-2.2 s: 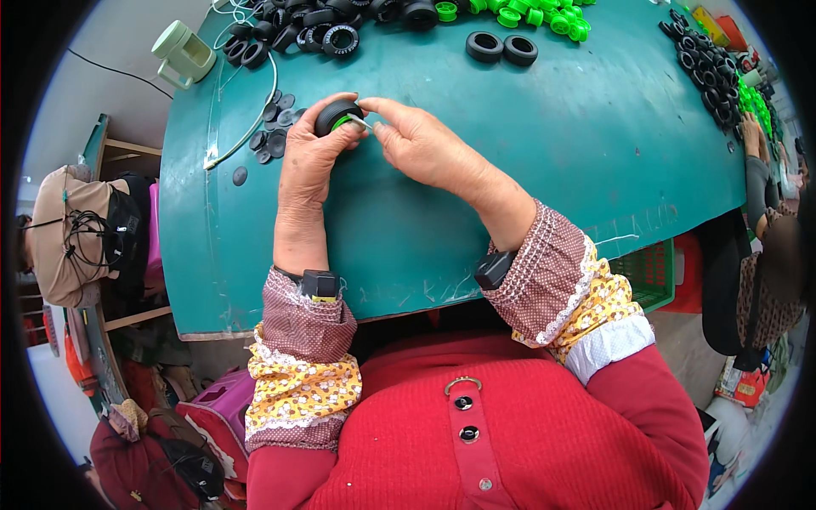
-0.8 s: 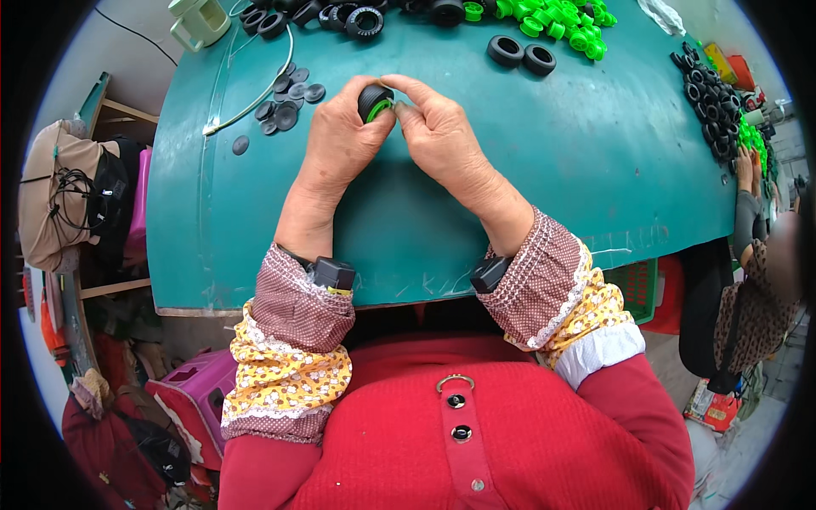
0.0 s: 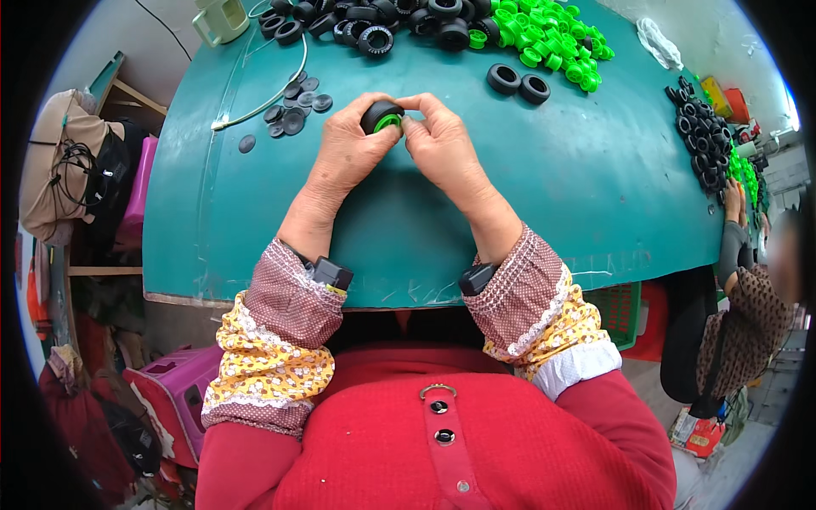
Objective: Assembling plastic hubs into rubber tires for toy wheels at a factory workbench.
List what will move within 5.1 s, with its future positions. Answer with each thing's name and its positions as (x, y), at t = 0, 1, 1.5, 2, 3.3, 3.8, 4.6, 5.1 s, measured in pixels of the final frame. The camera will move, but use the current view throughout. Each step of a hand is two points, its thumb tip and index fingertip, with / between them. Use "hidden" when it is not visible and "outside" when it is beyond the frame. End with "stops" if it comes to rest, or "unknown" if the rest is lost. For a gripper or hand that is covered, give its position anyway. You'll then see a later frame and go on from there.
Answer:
black toy wheel with green hub: (383, 119) (392, 120) (410, 142) (400, 135) (359, 125) (384, 124) (393, 131) (396, 134)
yellow-handled screwdriver: hidden hidden hidden (428, 143) (529, 115) (558, 123) stops
left hand: (396, 127)/(391, 104) (402, 123)/(394, 108) (418, 150)/(405, 145) (420, 145)/(411, 117) (340, 103)/(363, 111) (375, 115)/(388, 115) (387, 120)/(386, 116) (395, 132)/(400, 119)
right hand: (407, 123)/(399, 112) (416, 128)/(411, 113) (437, 155)/(433, 137) (433, 140)/(422, 123) (533, 125)/(533, 116) (399, 104)/(385, 113) (395, 124)/(393, 116) (414, 109)/(404, 112)

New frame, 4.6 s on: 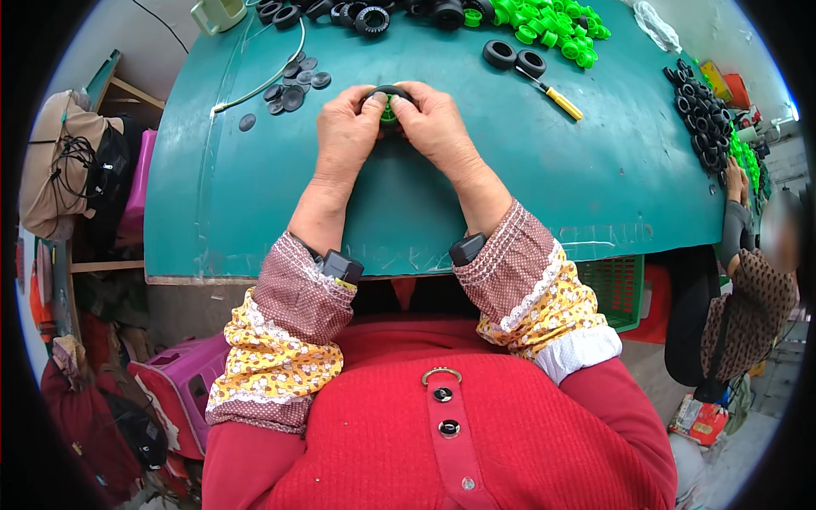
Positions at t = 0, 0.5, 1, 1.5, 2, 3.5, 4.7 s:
black toy wheel with green hub: (389, 106) (392, 107) (393, 106) (399, 110) (395, 111) (367, 99) (400, 108)
left hand: (383, 96)/(382, 92) (391, 105)/(395, 94) (405, 109)/(399, 87) (409, 115)/(408, 109) (416, 118)/(410, 111) (343, 79)/(376, 80) (397, 101)/(401, 98)
right hand: (391, 99)/(389, 92) (409, 83)/(400, 87) (405, 85)/(392, 93) (412, 78)/(398, 94) (402, 82)/(388, 98) (403, 74)/(383, 89) (409, 78)/(391, 87)

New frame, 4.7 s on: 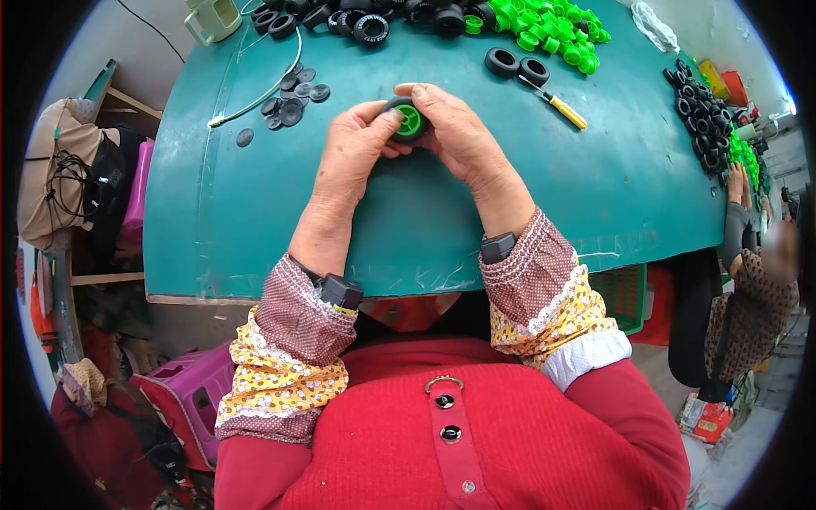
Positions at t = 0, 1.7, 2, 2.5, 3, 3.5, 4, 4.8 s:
black toy wheel with green hub: (405, 120) (397, 132) (390, 109) (392, 103) (387, 112) (391, 111) (391, 116) (386, 120)
left hand: (403, 113)/(406, 109) (408, 129)/(406, 107) (386, 107)/(398, 100) (389, 109)/(394, 111) (377, 99)/(391, 100) (390, 107)/(399, 101) (388, 102)/(396, 100) (388, 105)/(389, 105)
right hand: (415, 89)/(396, 98) (404, 121)/(386, 111) (409, 102)/(393, 92) (419, 86)/(400, 98) (377, 132)/(381, 94) (377, 141)/(392, 90) (373, 144)/(386, 96) (401, 99)/(394, 117)

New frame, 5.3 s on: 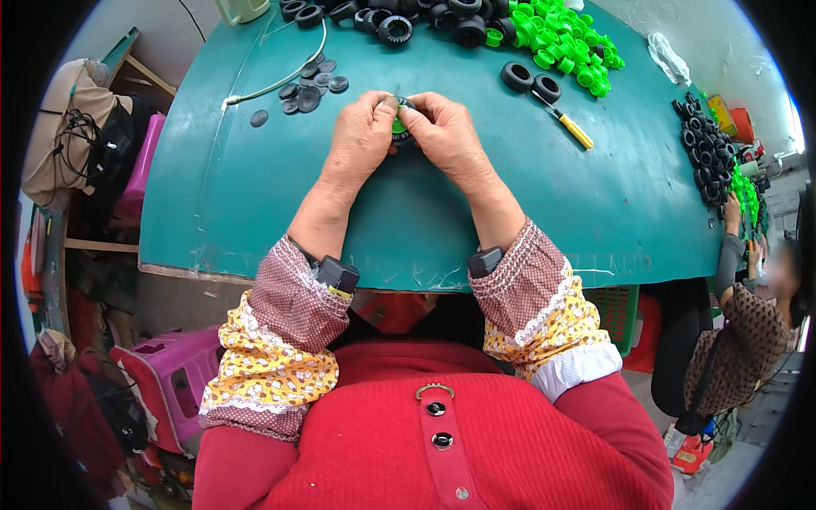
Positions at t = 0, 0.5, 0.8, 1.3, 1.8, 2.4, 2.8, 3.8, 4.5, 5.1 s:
black toy wheel with green hub: (400, 124) (405, 116) (386, 106) (383, 109) (383, 107) (394, 106) (385, 96) (380, 96) (388, 108) (395, 111)
left hand: (392, 100)/(397, 103) (388, 94)/(401, 98) (386, 95)/(397, 96) (384, 91)/(396, 94) (371, 74)/(390, 90) (387, 103)/(386, 102) (383, 92)/(389, 93) (383, 92)/(385, 92) (404, 107)/(403, 97) (400, 112)/(399, 93)
right hand: (401, 111)/(402, 109) (382, 140)/(401, 96) (367, 131)/(386, 88) (362, 139)/(378, 87) (363, 123)/(377, 86) (419, 77)/(386, 104) (390, 94)/(389, 84) (399, 91)/(393, 92) (399, 91)/(382, 88) (400, 95)/(387, 102)

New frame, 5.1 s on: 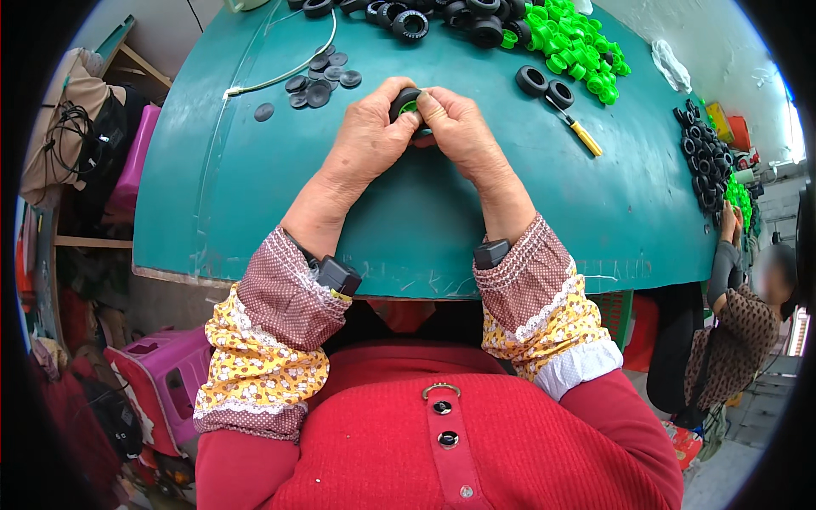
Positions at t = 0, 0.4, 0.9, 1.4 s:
black toy wheel with green hub: (411, 111) (387, 94) (397, 118) (402, 119)
left hand: (417, 112)/(415, 92) (393, 86)/(399, 78) (397, 98)/(411, 93) (410, 104)/(420, 97)
right hand: (417, 95)/(401, 102) (403, 110)/(408, 75) (379, 144)/(391, 83) (372, 148)/(385, 95)

